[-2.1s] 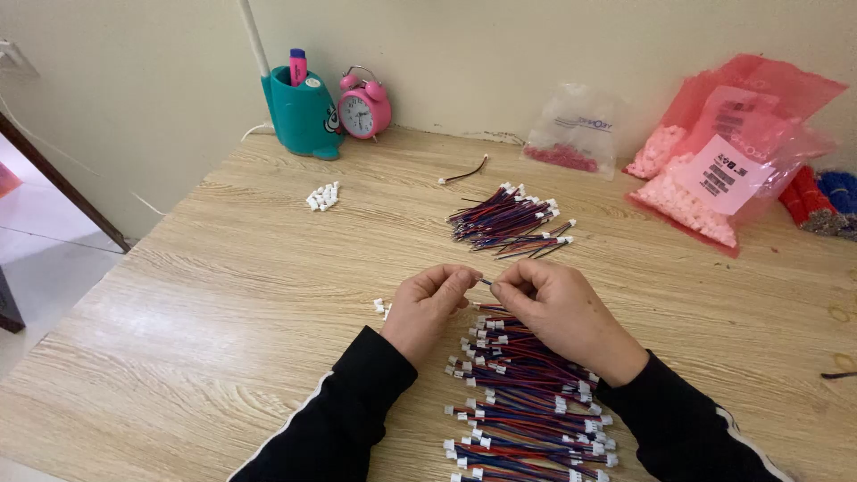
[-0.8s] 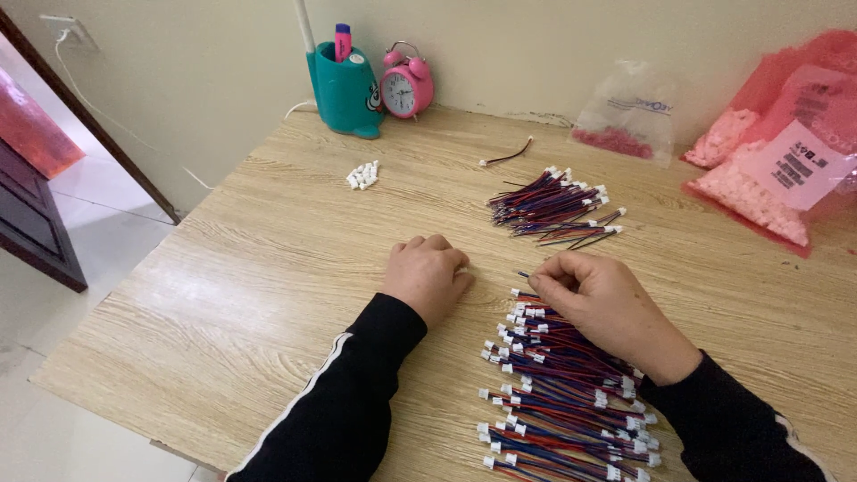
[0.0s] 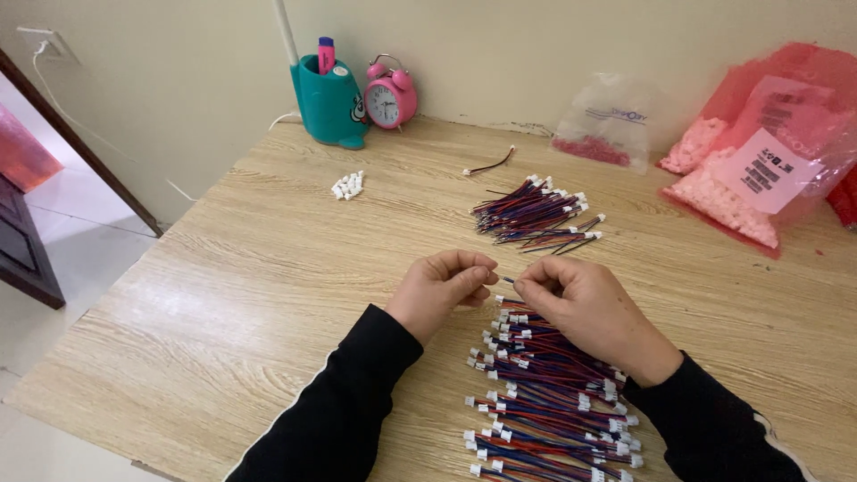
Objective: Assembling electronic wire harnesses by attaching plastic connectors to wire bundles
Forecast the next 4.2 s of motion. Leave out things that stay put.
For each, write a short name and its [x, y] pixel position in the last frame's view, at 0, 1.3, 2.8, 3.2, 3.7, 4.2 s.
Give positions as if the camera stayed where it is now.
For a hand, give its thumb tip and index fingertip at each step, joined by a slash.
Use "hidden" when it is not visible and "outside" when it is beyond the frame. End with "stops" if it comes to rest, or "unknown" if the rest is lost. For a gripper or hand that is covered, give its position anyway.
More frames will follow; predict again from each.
left hand: [486, 272]/[491, 264] [495, 279]/[494, 264] [498, 287]/[500, 274] [501, 289]/[502, 277] [492, 279]/[496, 267] [491, 280]/[495, 270]

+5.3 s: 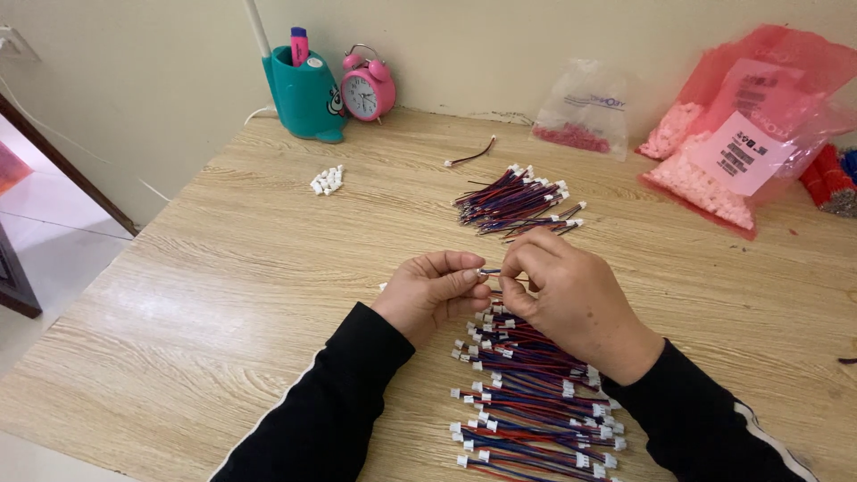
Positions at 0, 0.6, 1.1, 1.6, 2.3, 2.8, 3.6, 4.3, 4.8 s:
red, blue and black wire harness: [495, 273] [494, 276] [539, 297] [540, 295] [522, 294] stops
red, blue and black wire harness: [561, 230] [561, 230] [561, 230] [536, 232] [550, 241] [601, 261] [629, 192] [589, 283] [508, 279]
left hand: [476, 276]/[480, 265] [480, 277]/[484, 267] [492, 299]/[500, 288] [488, 289]/[495, 283] [480, 266]/[487, 241] [505, 260]/[510, 222] [499, 243]/[503, 236] [508, 261]/[516, 258] [503, 274]/[506, 268]
right hand: [504, 276]/[512, 284] [497, 275]/[508, 286] [588, 223]/[585, 212] [575, 239]/[575, 231] [580, 247]/[581, 238] [603, 245]/[607, 229] [599, 210]/[609, 191] [573, 252]/[573, 230] [519, 265]/[514, 253]

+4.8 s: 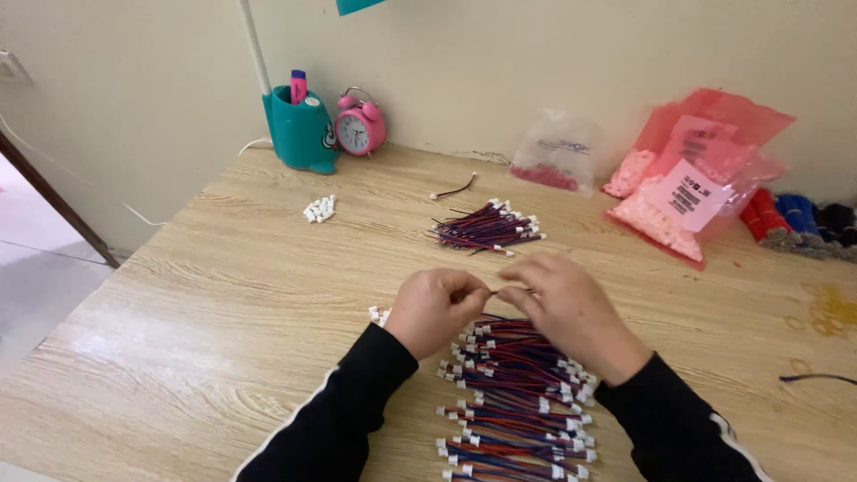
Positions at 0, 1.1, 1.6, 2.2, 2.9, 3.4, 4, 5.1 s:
left hand: [486, 296]/[489, 292] [480, 281]/[479, 280] [468, 282]/[476, 283] [412, 299]/[408, 285] [464, 282]/[461, 277] [460, 281]/[473, 281] [461, 286]/[470, 280] [473, 297]/[478, 291]
right hand: [501, 288]/[497, 277] [502, 279]/[494, 276] [498, 288]/[495, 293] [499, 292]/[496, 298] [495, 297]/[492, 300] stops

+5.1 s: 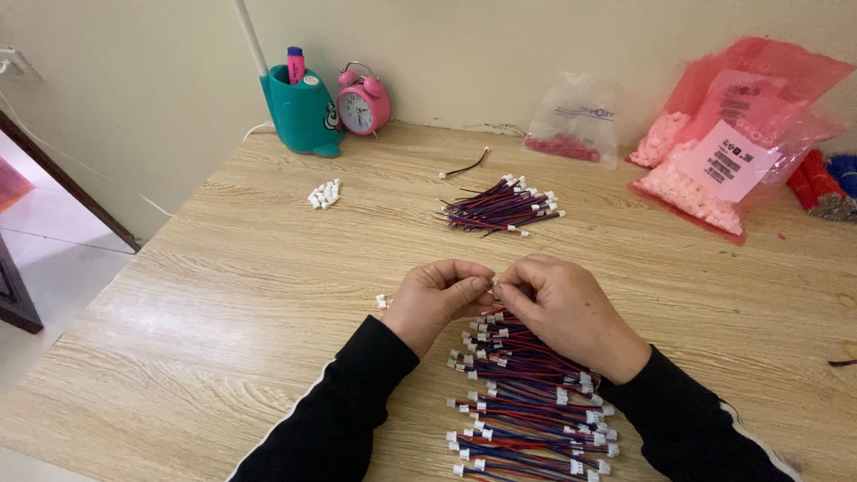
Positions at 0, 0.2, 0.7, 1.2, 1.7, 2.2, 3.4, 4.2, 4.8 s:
red, blue and black wire harness: [495, 285] [495, 285] [493, 279] [493, 283] [494, 282] [490, 281] [529, 304] stops
red, blue and black wire harness: hidden hidden hidden hidden hidden hidden [527, 241] [498, 252] [511, 258]
red, blue and black wire harness: hidden hidden hidden hidden hidden [500, 231] [513, 250] [486, 283] [486, 283]
left hand: [483, 283]/[488, 276] [485, 281]/[490, 276] [476, 273]/[481, 268] [477, 275]/[483, 273] [477, 276]/[483, 274] [480, 278]/[485, 275] [475, 266]/[470, 232] [482, 270]/[474, 227] [470, 270]/[479, 270]
right hand: [500, 286]/[502, 293] [499, 283]/[500, 293] [490, 287]/[488, 276] [497, 286]/[505, 292] [498, 285]/[508, 292] [491, 284]/[495, 290] [565, 242]/[557, 245] [536, 253]/[525, 237] [550, 254]/[531, 234]

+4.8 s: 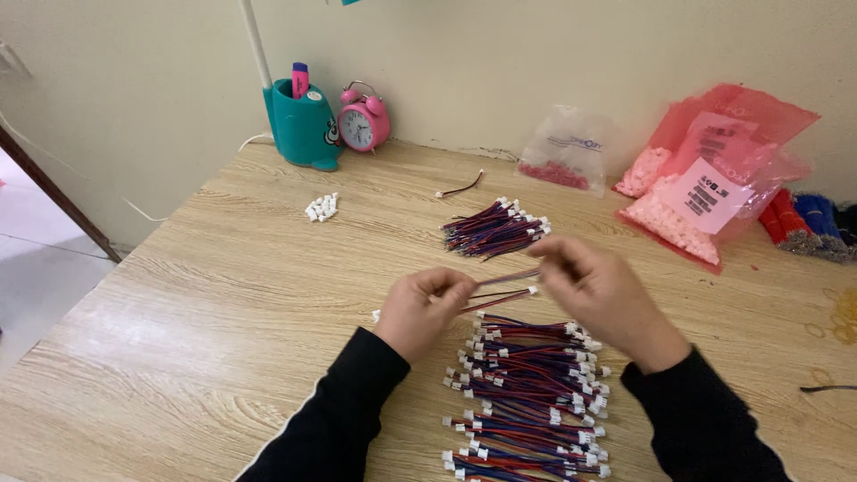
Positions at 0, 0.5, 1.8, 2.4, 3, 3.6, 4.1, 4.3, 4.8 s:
red, blue and black wire harness: [508, 277] [487, 298] stops
small white plastic connector: hidden hidden hidden hidden hidden [461, 285] [469, 290] [471, 293] [476, 299]
left hand: [467, 287]/[475, 287] [482, 304]/[484, 304] [475, 288]/[478, 291] [410, 306]/[405, 288] [434, 296]/[429, 292] [454, 276]/[464, 278] [465, 291]/[465, 280] [466, 296]/[468, 285] [469, 302]/[474, 289]
right hand: [546, 275]/[529, 255] [494, 299]/[488, 300] [498, 293]/[495, 296] [498, 303]/[498, 307] [495, 305]/[497, 309] [496, 301]/[495, 309] [498, 301]/[499, 309] [497, 300]/[501, 307] [503, 305]/[509, 318]

